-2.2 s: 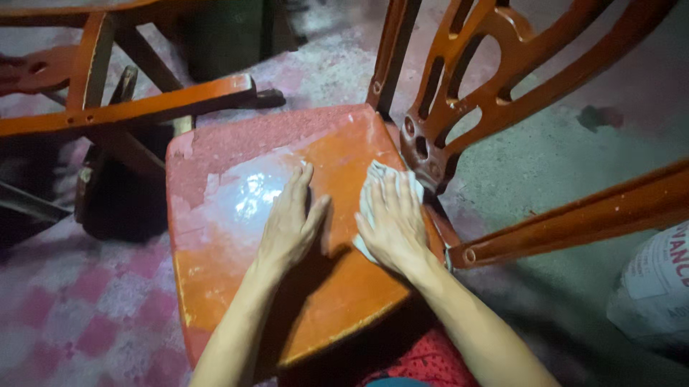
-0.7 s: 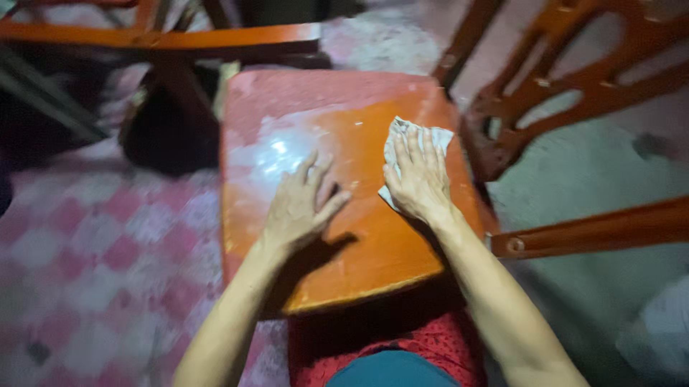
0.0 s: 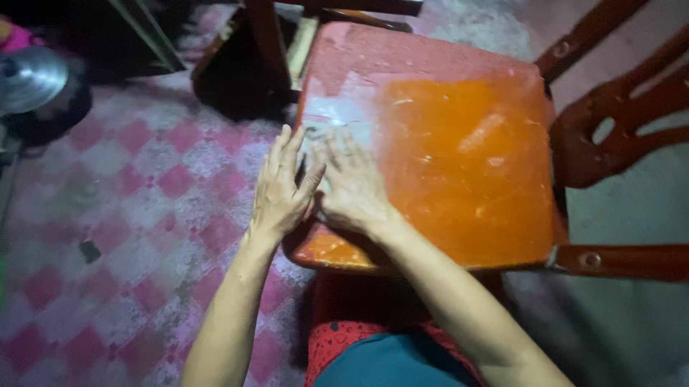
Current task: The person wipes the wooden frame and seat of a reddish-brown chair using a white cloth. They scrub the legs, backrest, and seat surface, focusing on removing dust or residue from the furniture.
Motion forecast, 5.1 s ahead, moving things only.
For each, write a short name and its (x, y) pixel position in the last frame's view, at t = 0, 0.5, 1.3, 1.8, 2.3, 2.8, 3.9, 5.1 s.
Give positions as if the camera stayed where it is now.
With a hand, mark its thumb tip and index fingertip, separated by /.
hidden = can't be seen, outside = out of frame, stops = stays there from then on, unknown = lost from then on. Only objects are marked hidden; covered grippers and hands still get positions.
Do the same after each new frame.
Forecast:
white cloth: (336, 161) (507, 171) (318, 172) (503, 164) (379, 153) (518, 170) (468, 136) (418, 157)
left hand: (323, 167)/(298, 129) (347, 166)/(328, 122) (274, 161)/(265, 136) (325, 146)/(313, 115) (332, 144)/(314, 114) (342, 148)/(317, 113) (380, 157)/(353, 117) (390, 132)/(377, 106)
right hand: (322, 187)/(315, 139) (477, 173)/(510, 138) (303, 197)/(298, 159) (478, 169)/(491, 135) (353, 165)/(360, 121) (481, 170)/(512, 138) (443, 143)/(453, 110) (402, 172)/(399, 143)

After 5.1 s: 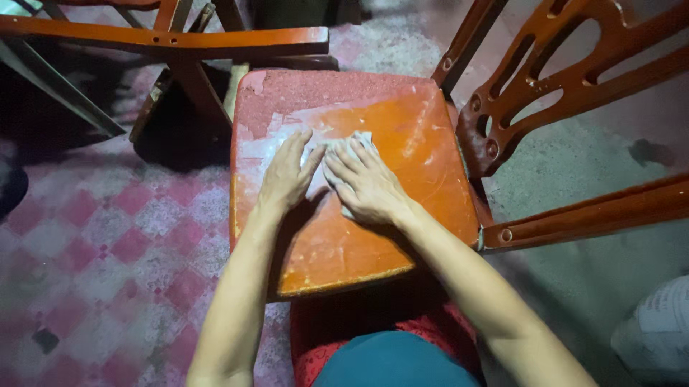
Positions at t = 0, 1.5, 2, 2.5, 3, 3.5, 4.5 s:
white cloth: (350, 170) (395, 153) (378, 199) (328, 151) (413, 173) (307, 150) (295, 134)
left hand: (319, 152)/(305, 132) (321, 202)/(314, 168) (314, 185)/(305, 153) (305, 175)/(297, 145) (298, 173)/(290, 144) (301, 169)/(290, 137) (305, 139)/(292, 104)
right hand: (338, 185)/(331, 160) (374, 168)/(371, 138) (369, 221)/(356, 202) (313, 166)/(301, 138) (399, 187)/(390, 163) (285, 174)/(287, 139) (280, 161)/(267, 124)

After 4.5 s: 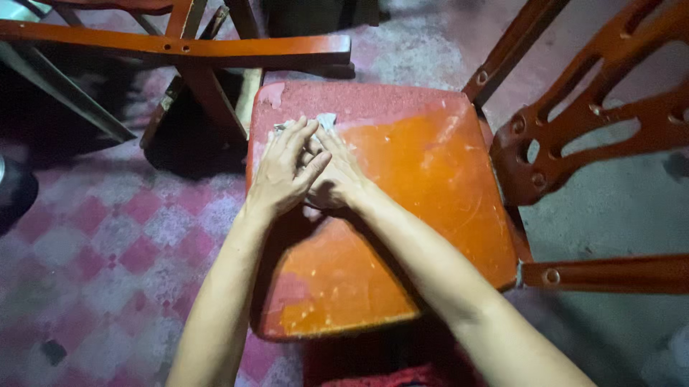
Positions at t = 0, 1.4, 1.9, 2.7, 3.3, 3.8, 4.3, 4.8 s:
white cloth: (314, 151) (474, 208) (370, 192) (359, 204) (471, 203) (372, 181) (391, 231) (367, 169)
left hand: (327, 160)/(314, 122) (459, 222)/(456, 174) (328, 210)/(310, 169) (341, 207)/(323, 169) (450, 210)/(439, 163) (349, 200)/(327, 158) (315, 210)/(296, 169) (315, 212)/(294, 172)
right hand: (298, 179)/(286, 140) (452, 215)/(459, 183) (347, 208)/(346, 174) (346, 230)/(341, 195) (451, 207)/(456, 176) (349, 198)/(341, 164) (376, 256)/(362, 230) (348, 176)/(341, 144)

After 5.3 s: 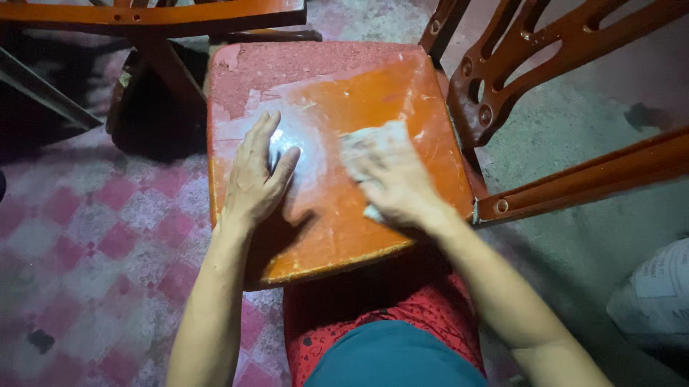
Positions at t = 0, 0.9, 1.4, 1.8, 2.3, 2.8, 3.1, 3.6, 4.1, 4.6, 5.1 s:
white cloth: (379, 161) (359, 191) (418, 118) (457, 177) (448, 142) (431, 139) (416, 95) (406, 80) (276, 127) (364, 139) (379, 107)
left hand: (296, 153)/(272, 113) (312, 156)/(289, 112) (357, 151)/(339, 104) (403, 143)/(389, 95) (421, 139)/(409, 89) (399, 122)/(384, 79) (392, 113)/(377, 70) (314, 125)/(291, 85) (262, 128)/(233, 96) (298, 115)/(271, 81) (255, 106)/(250, 83)
right hand: (364, 185)/(351, 160) (355, 227)/(339, 200) (399, 127)/(400, 96) (441, 188)/(446, 154) (421, 151)/(437, 119) (406, 147)/(424, 113) (393, 96)/(410, 66) (382, 86)/(389, 57) (253, 150)/(244, 132) (350, 158)/(340, 130) (361, 125)/(358, 94)

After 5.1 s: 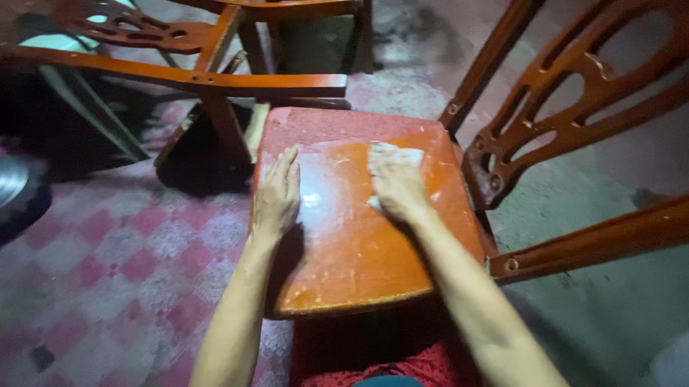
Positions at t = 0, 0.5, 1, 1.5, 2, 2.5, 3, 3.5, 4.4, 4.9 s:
white cloth: (394, 174) (295, 201) (410, 172) (302, 209) (433, 176) (289, 218) (362, 229) (456, 223) (440, 183) (423, 154)
left hand: (295, 167)/(292, 149) (267, 170)/(260, 151) (280, 172)/(263, 151) (288, 175)/(271, 152) (290, 175)/(272, 152) (269, 175)/(249, 150) (335, 177)/(317, 149) (406, 182)/(396, 151) (400, 174)/(388, 145) (352, 180)/(339, 153)
right hand: (378, 188)/(377, 163) (281, 223)/(274, 199) (392, 179)/(393, 160) (286, 241)/(279, 216) (415, 180)/(419, 154) (275, 248)/(275, 228) (352, 250)/(348, 224) (435, 227)/(445, 197) (420, 184)/(437, 158) (399, 156)/(411, 130)

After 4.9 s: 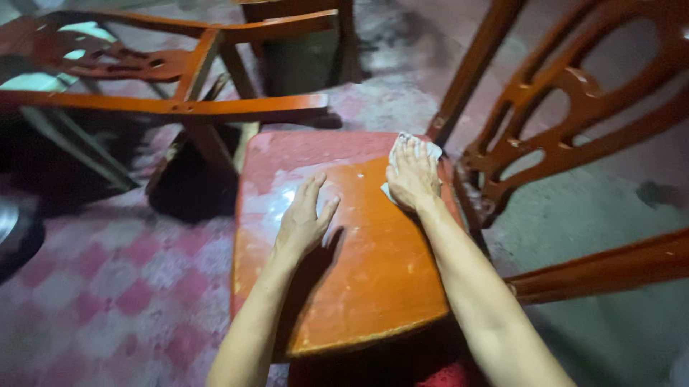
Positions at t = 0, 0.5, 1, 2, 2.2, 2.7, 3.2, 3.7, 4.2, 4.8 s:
white cloth: (412, 164) (255, 239) (236, 200) (354, 238) (399, 195) (367, 207) (386, 237) (420, 194) (322, 198) (294, 243)
left hand: (335, 201)/(320, 174) (221, 216)/(204, 197) (211, 236)/(198, 216) (348, 214)/(334, 186) (348, 214)/(336, 186) (322, 217)/(318, 192) (317, 214)/(314, 191) (297, 212)/(295, 188) (273, 218)/(271, 197) (264, 213)/(267, 193)
right hand: (388, 168)/(398, 140) (238, 267)/(229, 253) (229, 226)/(222, 210) (321, 277)/(310, 247) (381, 201)/(375, 178) (348, 220)/(349, 190) (364, 248)/(363, 212) (399, 201)/(405, 171) (306, 213)/(299, 184) (278, 268)/(273, 242)

